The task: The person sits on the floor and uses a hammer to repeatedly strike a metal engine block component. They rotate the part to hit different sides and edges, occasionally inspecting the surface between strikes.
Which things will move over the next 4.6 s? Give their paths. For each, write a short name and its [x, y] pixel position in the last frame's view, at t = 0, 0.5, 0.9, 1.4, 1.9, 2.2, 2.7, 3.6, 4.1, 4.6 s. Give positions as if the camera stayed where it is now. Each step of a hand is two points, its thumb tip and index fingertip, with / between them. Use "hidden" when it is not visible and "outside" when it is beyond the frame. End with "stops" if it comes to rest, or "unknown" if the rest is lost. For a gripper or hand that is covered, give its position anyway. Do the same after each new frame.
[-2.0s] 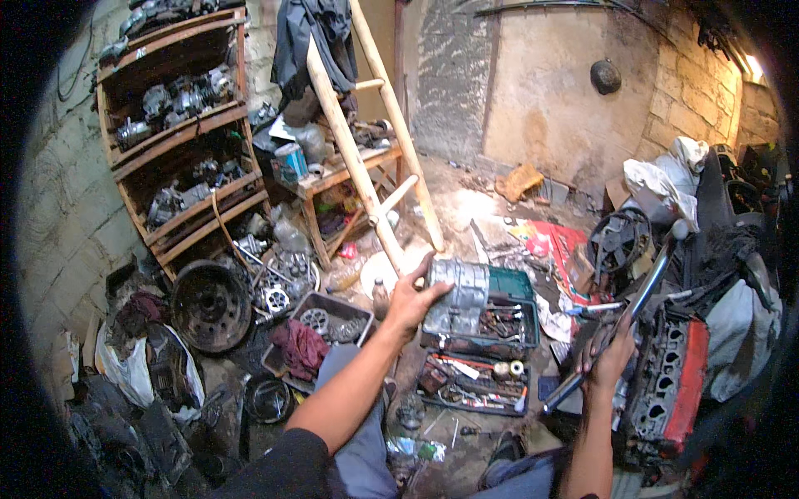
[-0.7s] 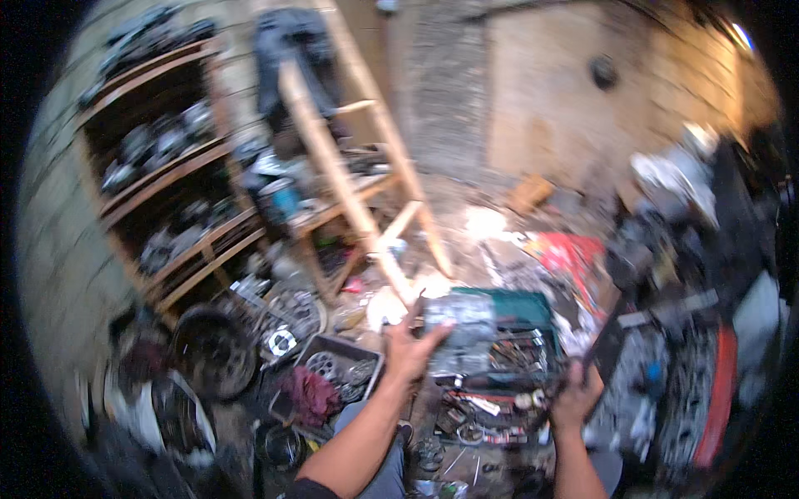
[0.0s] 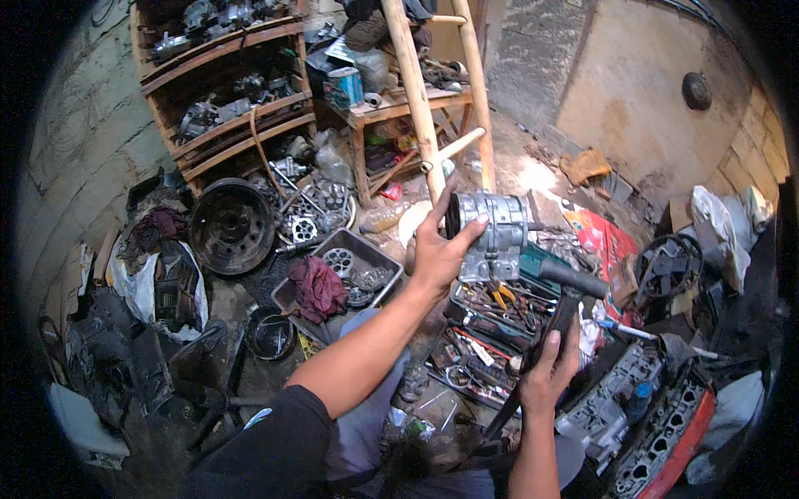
silver metal cylinder block: [491, 235] [490, 238] [494, 247] [497, 260] [511, 275] [513, 276] [505, 272] [501, 276] [505, 271] [499, 275]
hammer with steel handle: [558, 322] [543, 326] [554, 351] [510, 357] [533, 367] [519, 359] [526, 376] [516, 388] [513, 357] [531, 363]
left hand: [486, 221]/[460, 184] [487, 234]/[455, 189] [500, 250]/[474, 197] [510, 275]/[497, 218] [521, 295]/[515, 238] [522, 294]/[512, 240] [515, 287]/[503, 233] [509, 285]/[498, 230] [506, 291]/[498, 235] [502, 286]/[491, 232]
right hand: [547, 333]/[574, 310] [536, 339]/[561, 305] [549, 343]/[579, 327] [512, 364]/[524, 342] [521, 377]/[535, 350] [512, 373]/[529, 347] [510, 383]/[533, 352] [503, 371]/[527, 345] [511, 366]/[531, 336] [516, 368]/[541, 342]

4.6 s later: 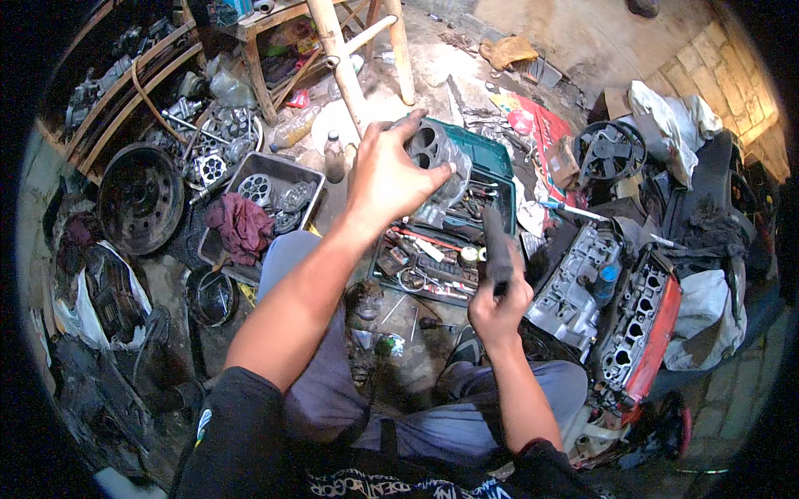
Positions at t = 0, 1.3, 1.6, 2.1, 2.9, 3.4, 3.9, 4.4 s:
silver metal cylinder block: [439, 162] [432, 166] [454, 176] [507, 194] [506, 210] [509, 218] [495, 222] [502, 228]
hammer with steel handle: [498, 259] [571, 254] [566, 240] [545, 235] [559, 261] [541, 275] [543, 280] [548, 279]
left hand: [446, 175]/[421, 114] [421, 141]/[408, 115] [447, 154]/[438, 119] [502, 191]/[494, 122] [498, 162]/[503, 148] [514, 225]/[518, 172] [493, 248]/[501, 177] [490, 262]/[509, 189]
right hand: [481, 267]/[506, 234] [569, 217]/[572, 215] [562, 203]/[571, 194] [541, 205]/[536, 204] [556, 228]/[549, 229] [533, 246]/[531, 248] [528, 255]/[526, 243] [528, 258]/[530, 245]

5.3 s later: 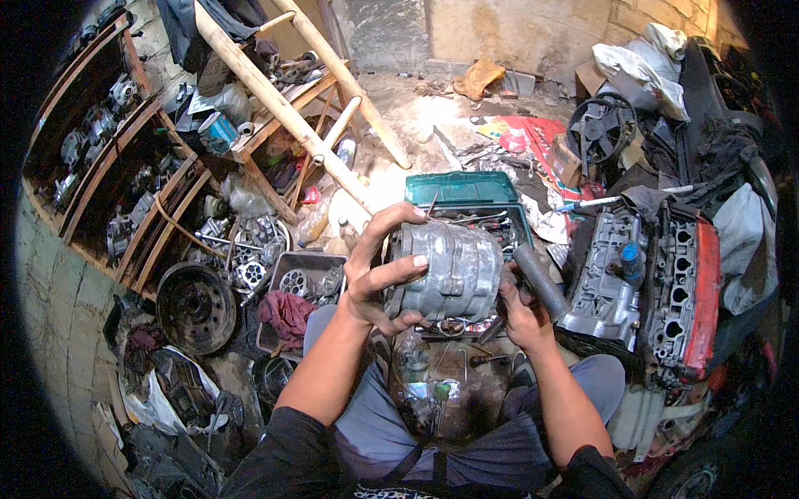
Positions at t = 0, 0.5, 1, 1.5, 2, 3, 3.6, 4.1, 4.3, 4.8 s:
silver metal cylinder block: [447, 271] [448, 267] [459, 254] [442, 250] [421, 244] [419, 237] [418, 237] [427, 244] [422, 241] [415, 240]
hammer with steel handle: [527, 293] [523, 290] [518, 318] [504, 314] [534, 323] [474, 327] [478, 343] [474, 325] [480, 329] [465, 383]
left hand: [426, 317]/[426, 259] [433, 302]/[427, 244] [453, 239]/[442, 215] [422, 215]/[417, 206] [405, 209]/[398, 204] [416, 219]/[388, 192] [418, 220]/[390, 193] [420, 223]/[393, 196] [422, 223]/[395, 195] [411, 220]/[383, 196]
right hand: [496, 281]/[501, 268] [495, 275]/[501, 261] [515, 257]/[521, 261] [527, 299]/[523, 297] [536, 305]/[528, 314] [477, 367]/[486, 358] [473, 371]/[484, 353] [473, 364]/[482, 357] [474, 365]/[483, 355] [469, 373]/[475, 357]

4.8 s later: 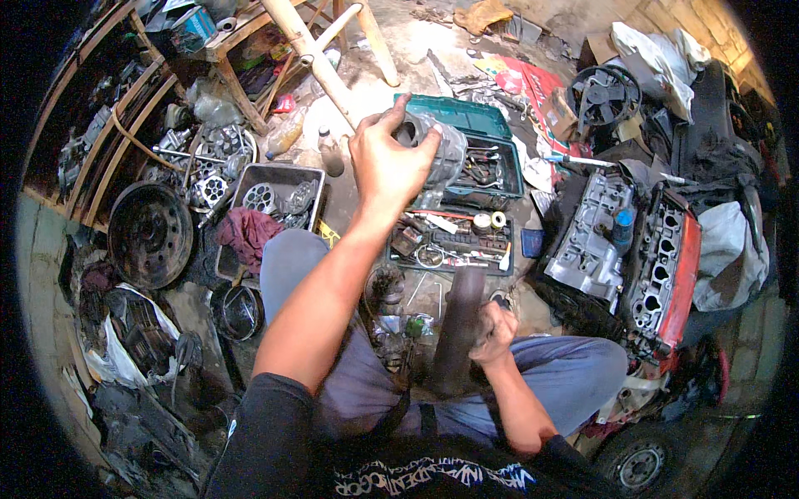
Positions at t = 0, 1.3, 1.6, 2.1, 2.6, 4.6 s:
silver metal cylinder block: [434, 155] [445, 164] [451, 160] [414, 245] [388, 267] [352, 266]
hammer with steel handle: [464, 324] [548, 214] [537, 206] [526, 217] [518, 199] [490, 263]
left hand: [436, 131]/[403, 98] [429, 120]/[423, 114] [437, 118]/[426, 108] [417, 273]/[354, 225] [429, 312]/[360, 280] [383, 318]/[361, 292]
right hand: [469, 313]/[476, 296] [501, 214]/[505, 191] [490, 207]/[490, 184] [468, 226]/[459, 224] [454, 219]/[443, 236] [514, 295]/[521, 264]

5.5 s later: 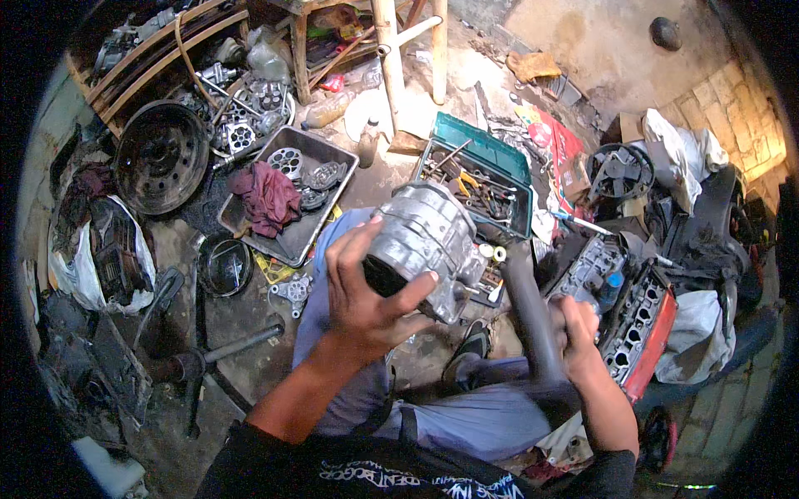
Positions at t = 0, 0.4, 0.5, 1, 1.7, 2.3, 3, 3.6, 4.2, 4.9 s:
silver metal cylinder block: [424, 247] [422, 252] [426, 244] [421, 255] [420, 252] [422, 261] [425, 258] [427, 252] [414, 263] [433, 265]
hammer with steel handle: [539, 318] [530, 361] [526, 271] [549, 316] [543, 336] [539, 290] [537, 288] [527, 266] [608, 243] [630, 240]
left hand: [426, 313]/[436, 276] [426, 313]/[436, 279] [426, 313]/[444, 277] [423, 315]/[430, 278] [421, 310]/[424, 272] [417, 318]/[427, 285] [420, 310]/[427, 277] [417, 314]/[428, 281] [412, 323]/[412, 289] [438, 324]/[421, 275]
right hand: [535, 329]/[548, 304] [530, 331]/[544, 310] [537, 305]/[547, 289] [540, 328]/[552, 299] [541, 329]/[549, 299] [538, 311]/[556, 301] [534, 316]/[549, 302] [530, 315]/[548, 303] [606, 260]/[600, 248] [640, 253]/[604, 252]

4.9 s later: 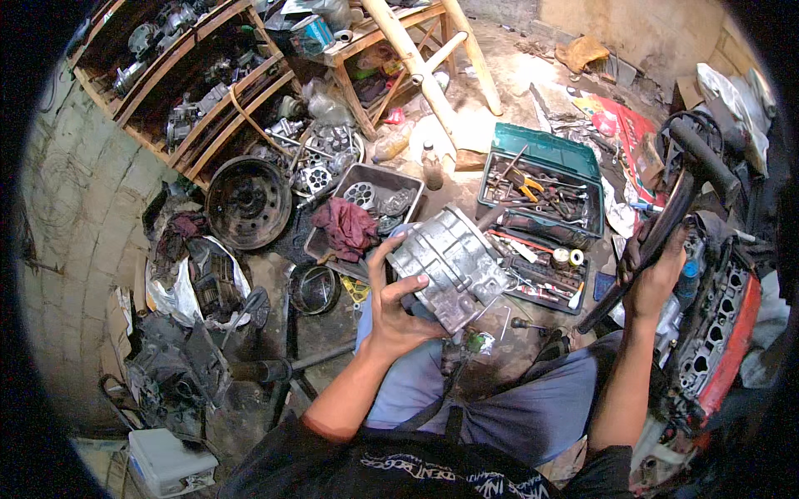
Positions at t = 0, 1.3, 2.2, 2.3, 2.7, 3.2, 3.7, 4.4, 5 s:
silver metal cylinder block: [447, 267] [436, 255] [400, 234] [398, 235] [400, 234] [393, 233] [415, 194] [504, 121] [493, 131]
hammer with steel handle: [670, 212] [689, 239] [655, 259] [652, 252] [608, 284] [620, 318] [659, 447] [680, 386] [649, 201]
left hand: [465, 324]/[425, 275] [454, 305]/[398, 254] [397, 271]/[353, 222] [395, 270]/[356, 221] [384, 256]/[361, 215] [375, 254]/[363, 213] [400, 210]/[381, 176] [483, 125]/[463, 98] [432, 119]/[477, 103]
right hand: [683, 226]/[645, 233] [682, 261]/[663, 232] [642, 261]/[635, 257] [639, 270]/[636, 266] [591, 292]/[592, 298] [626, 327]/[621, 316] [639, 441]/[658, 420] [651, 325]/[636, 314] [618, 251]/[591, 259]

